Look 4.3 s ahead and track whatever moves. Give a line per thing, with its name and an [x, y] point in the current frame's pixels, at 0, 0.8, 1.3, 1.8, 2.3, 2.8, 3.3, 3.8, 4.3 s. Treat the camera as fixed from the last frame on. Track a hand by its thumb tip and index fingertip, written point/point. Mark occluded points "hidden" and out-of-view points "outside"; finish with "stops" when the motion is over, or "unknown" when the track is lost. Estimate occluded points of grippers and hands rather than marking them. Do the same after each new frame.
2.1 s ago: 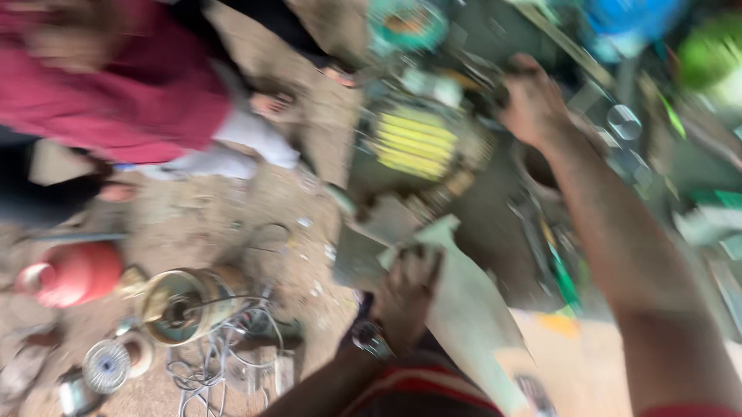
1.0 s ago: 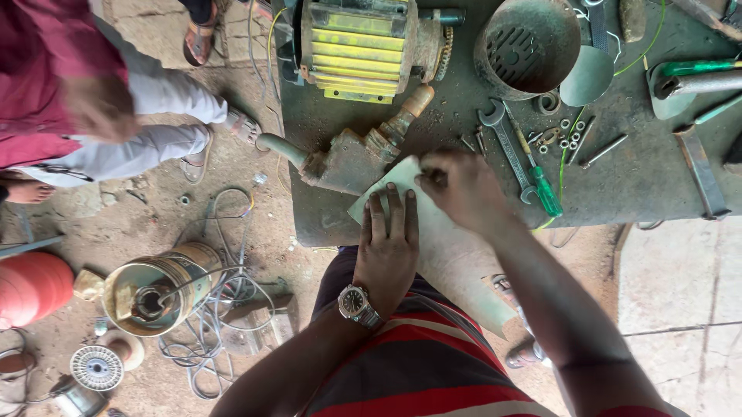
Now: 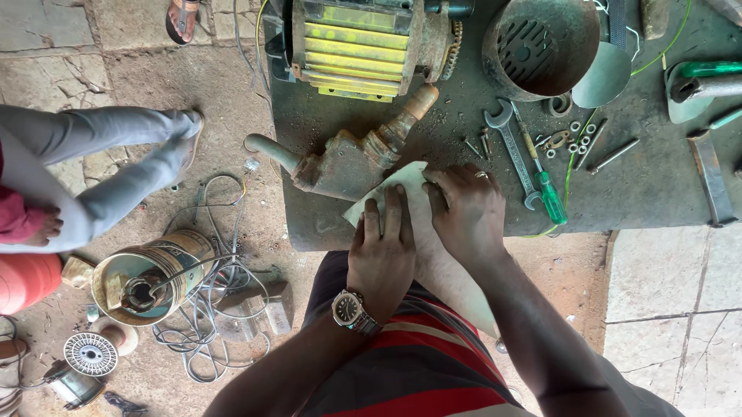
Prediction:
pale green gasket sheet: [431, 249] [428, 243] [435, 246] [445, 247] [447, 244] [430, 244] [414, 229] [450, 251] [422, 236]
large open-ended steel wrench: [515, 155] [515, 155] [515, 155] [515, 155] [520, 158] [489, 215] [428, 229] [409, 240] [454, 219]
small rusty bolt: hidden hidden [431, 180] [458, 162] [483, 146] stops
left hand: [402, 238]/[394, 189] [396, 229]/[395, 186] [396, 229]/[394, 178] [397, 223]/[393, 175] [398, 226]/[393, 176] [390, 228]/[392, 176] [391, 232]/[392, 191] [390, 241]/[386, 198] [387, 232]/[392, 180]
right hand: [429, 186]/[427, 177] [427, 183]/[421, 168] [425, 184]/[425, 168] [486, 163]/[480, 147] [497, 165]/[524, 159] [457, 200]/[451, 185] [417, 220]/[418, 186] [399, 261]/[396, 230] [448, 227]/[445, 195]

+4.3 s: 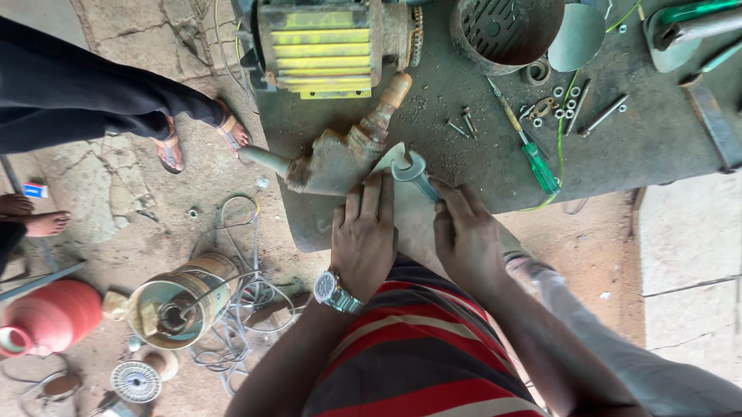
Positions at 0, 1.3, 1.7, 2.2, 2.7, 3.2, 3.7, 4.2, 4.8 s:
large open-ended steel wrench: [429, 189] [378, 236] [380, 233] [376, 242] [379, 239] [384, 242] [381, 246] [384, 248] [379, 254]
right hand: [442, 207]/[435, 176] [431, 209]/[425, 181] [430, 212]/[423, 184] stops

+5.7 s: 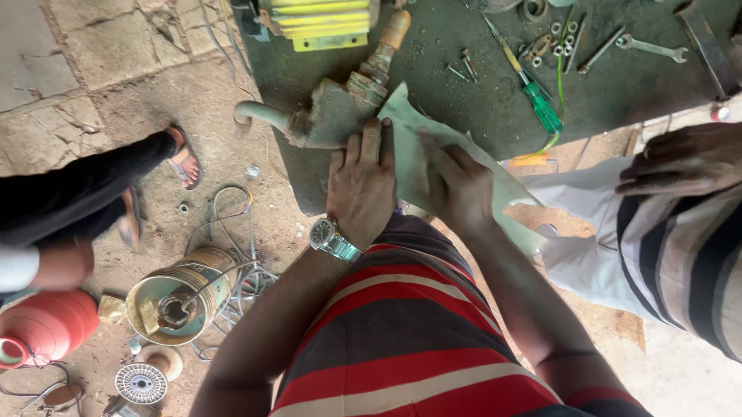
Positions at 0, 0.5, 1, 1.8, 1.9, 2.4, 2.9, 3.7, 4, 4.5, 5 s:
pale green gasket sheet: [422, 164] [423, 165] [421, 163] [453, 170] [451, 173] [448, 169] [481, 173] [478, 172] [485, 177] [447, 167] [479, 164]
large open-ended steel wrench: [420, 134] [418, 134] [414, 133] [505, 56] [500, 72] stops
small steel bolt: [457, 72] [457, 72] [457, 72] [457, 72] [457, 72] [456, 67] [398, 114] hidden hidden hidden [465, 70]
right hand: [436, 159]/[424, 129] [435, 162]/[423, 130] [433, 159]/[420, 129] [505, 80]/[500, 64] [481, 80]/[476, 65] [457, 84]/[461, 65] [406, 123]/[403, 110] [416, 140]/[397, 117] [427, 142]/[409, 121] [477, 122]/[468, 107] [418, 161]/[405, 135]

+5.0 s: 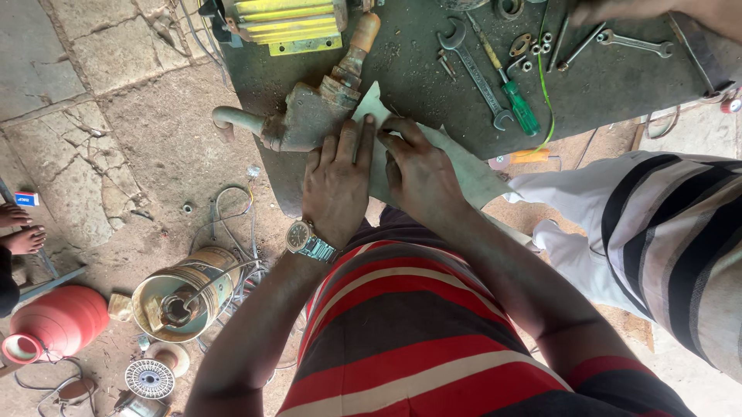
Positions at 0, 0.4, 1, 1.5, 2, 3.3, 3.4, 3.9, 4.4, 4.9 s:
pale green gasket sheet: [454, 164] [431, 172] [415, 189] [392, 199] [394, 197] [422, 179] [425, 179] [428, 177] stops
large open-ended steel wrench: [477, 73] [477, 73] [477, 73] [477, 73] [477, 73] [501, 106] [493, 148] [414, 196] [409, 187] [404, 186]
left hand: [359, 166]/[364, 115] [360, 163]/[363, 119] [355, 163]/[360, 118] [356, 181]/[356, 127] [367, 164]/[361, 125] [388, 159]/[366, 116] [387, 159]/[365, 117] [382, 155]/[363, 115] stops
right hand: [393, 162]/[378, 137] [477, 133]/[472, 110] [447, 195]/[426, 161] [402, 267]/[401, 169] [411, 278]/[400, 197] [495, 117]/[508, 103] [494, 180]/[505, 160] [417, 216]/[421, 206] [413, 215]/[418, 186] [408, 222]/[415, 188]

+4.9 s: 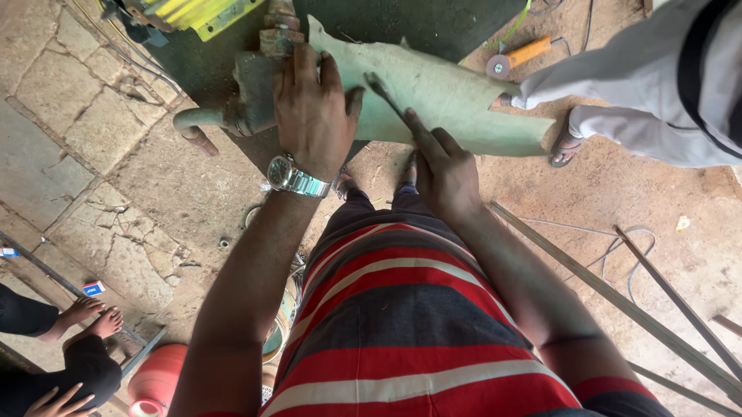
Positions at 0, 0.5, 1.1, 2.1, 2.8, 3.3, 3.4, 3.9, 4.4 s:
pale green gasket sheet: [427, 95] [426, 93] [427, 95] [421, 84] [413, 89] [412, 88] [412, 88] [413, 86] [419, 88]
right hand: [421, 153]/[411, 109] [423, 147]/[415, 109] [418, 152]/[408, 113] [430, 135]/[425, 122] [429, 119]/[415, 98] stops

